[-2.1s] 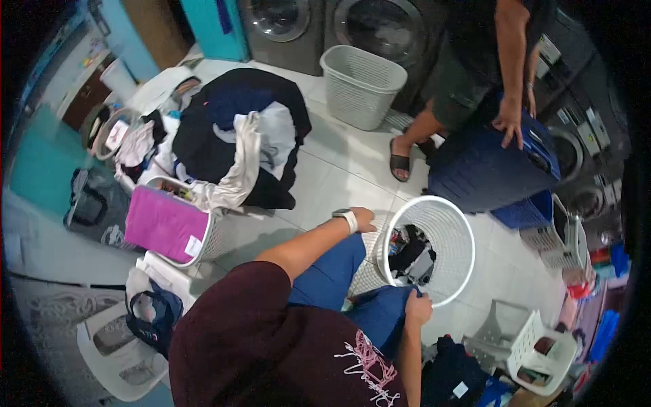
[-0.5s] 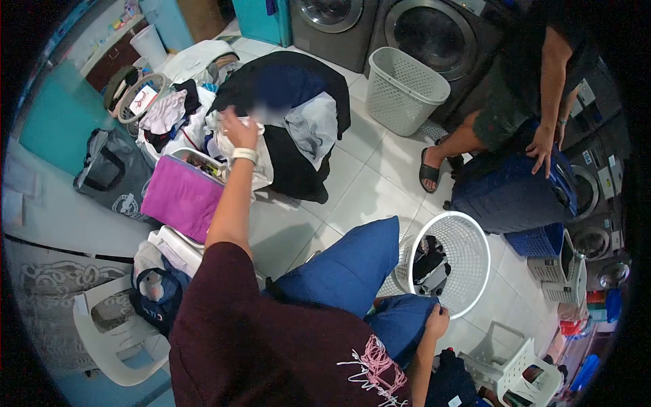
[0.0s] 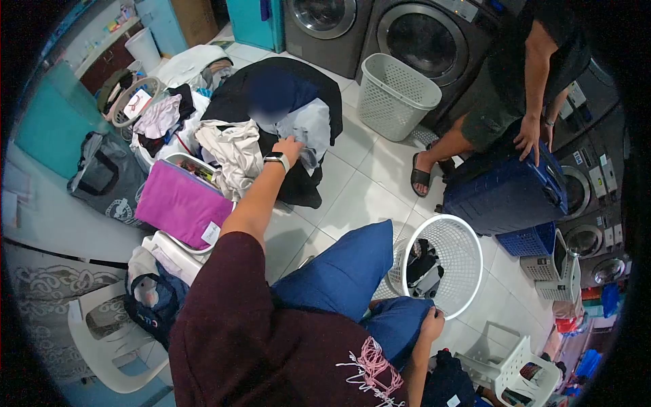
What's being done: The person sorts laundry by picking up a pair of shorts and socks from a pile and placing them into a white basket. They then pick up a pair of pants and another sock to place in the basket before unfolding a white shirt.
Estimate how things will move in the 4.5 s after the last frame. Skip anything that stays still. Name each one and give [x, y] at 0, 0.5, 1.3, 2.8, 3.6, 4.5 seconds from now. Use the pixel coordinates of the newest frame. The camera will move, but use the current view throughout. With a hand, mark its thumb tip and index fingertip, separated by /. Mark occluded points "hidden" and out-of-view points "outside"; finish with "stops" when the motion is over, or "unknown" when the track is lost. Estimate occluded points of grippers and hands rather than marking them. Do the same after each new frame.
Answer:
grey underwear shorts: [297, 134] [331, 172] [436, 289] [407, 340] [404, 334] [385, 326]
left hand: [296, 153]/[301, 144] [336, 165]/[333, 162] [449, 277]/[449, 269] [419, 304]/[406, 306] [378, 313]/[390, 313] [367, 307]/[374, 311]
right hand: [433, 308]/[437, 311] [429, 308]/[437, 310] [456, 295]/[461, 290] [411, 374]/[415, 368] outside outside

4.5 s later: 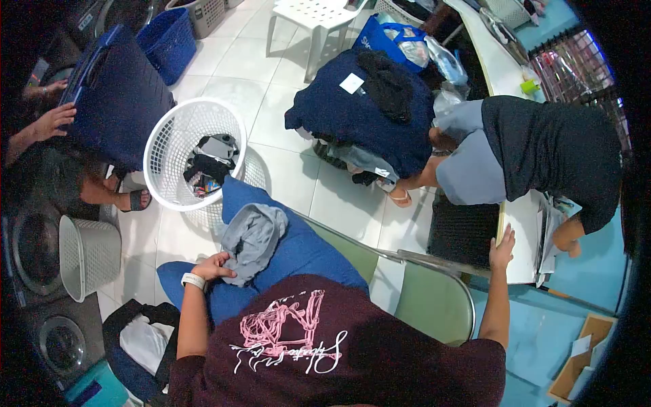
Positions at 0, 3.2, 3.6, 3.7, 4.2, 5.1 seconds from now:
grey underwear shorts: [252, 240] hidden [253, 258] [247, 258] [226, 272] [237, 267]

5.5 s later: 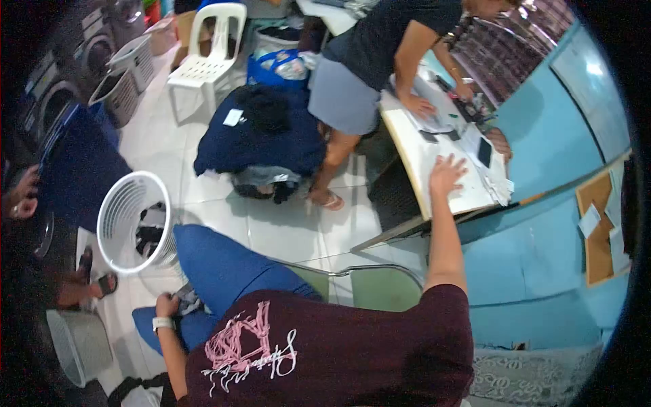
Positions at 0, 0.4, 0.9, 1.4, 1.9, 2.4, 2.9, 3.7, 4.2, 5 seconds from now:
grey underwear shorts: [188, 300] [187, 300] [191, 299] [183, 299] [178, 288] [163, 284] [177, 287] [176, 293] [178, 291] [188, 292]
round white laundry basket: [136, 222] [136, 222] [136, 222] [136, 222] [136, 222] [139, 224] [152, 224] stops
right hand: [439, 157]/[452, 154] [435, 158]/[449, 152] [435, 154]/[449, 149] [435, 159]/[440, 160] [228, 179]/[220, 170] [179, 235]/[171, 225] [212, 226]/[209, 222] [302, 239]/[304, 232] [214, 259]/[210, 232] [199, 263]/[196, 234]

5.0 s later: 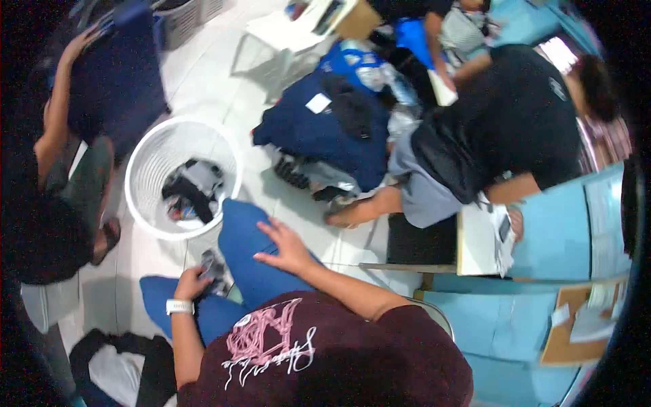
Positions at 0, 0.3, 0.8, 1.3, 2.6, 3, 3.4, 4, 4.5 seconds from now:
left hand: [210, 282]/[204, 272] [206, 280]/[201, 276] [203, 280]/[198, 275] [196, 278]/[192, 272] [205, 275]/[195, 277] [207, 271]/[197, 277] [217, 284]/[202, 283] [203, 268]/[200, 277] [219, 285]/[207, 280]

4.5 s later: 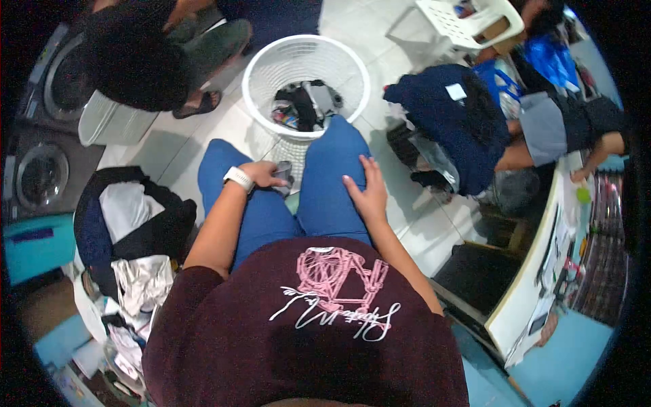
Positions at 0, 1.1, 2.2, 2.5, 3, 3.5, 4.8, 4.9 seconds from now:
grey underwear shorts: [283, 177] [266, 160] [272, 163] [275, 162] [277, 168] [270, 168] [265, 176] [268, 178]
left hand: [286, 183]/[277, 175] [253, 129]/[266, 139] [258, 132]/[269, 142] [260, 133]/[270, 143] [263, 134]/[268, 146] [263, 143]/[261, 151] [263, 172]/[257, 165] [264, 172]/[259, 165]
right hand: [346, 179]/[364, 158] [346, 178]/[363, 157] [348, 179]/[366, 158] [348, 179]/[367, 158] [347, 181]/[367, 159] [339, 214]/[365, 168] unknown

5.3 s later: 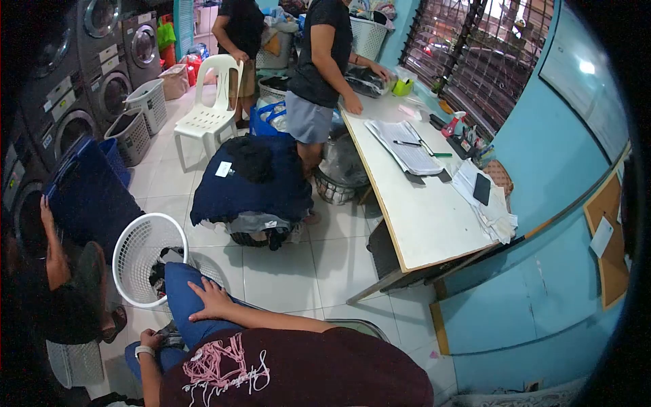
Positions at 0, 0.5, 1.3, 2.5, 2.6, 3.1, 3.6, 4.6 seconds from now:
grey underwear shorts: [170, 337] [170, 337] [171, 336] [173, 334] [172, 336] [171, 334] [160, 323] [138, 296]
left hand: [160, 337]/[156, 335] [161, 337]/[157, 335] [161, 337]/[158, 337] [165, 336]/[162, 333] [164, 336]/[162, 333] [163, 337]/[161, 333] [145, 319]/[142, 316] [89, 286]/[93, 289]

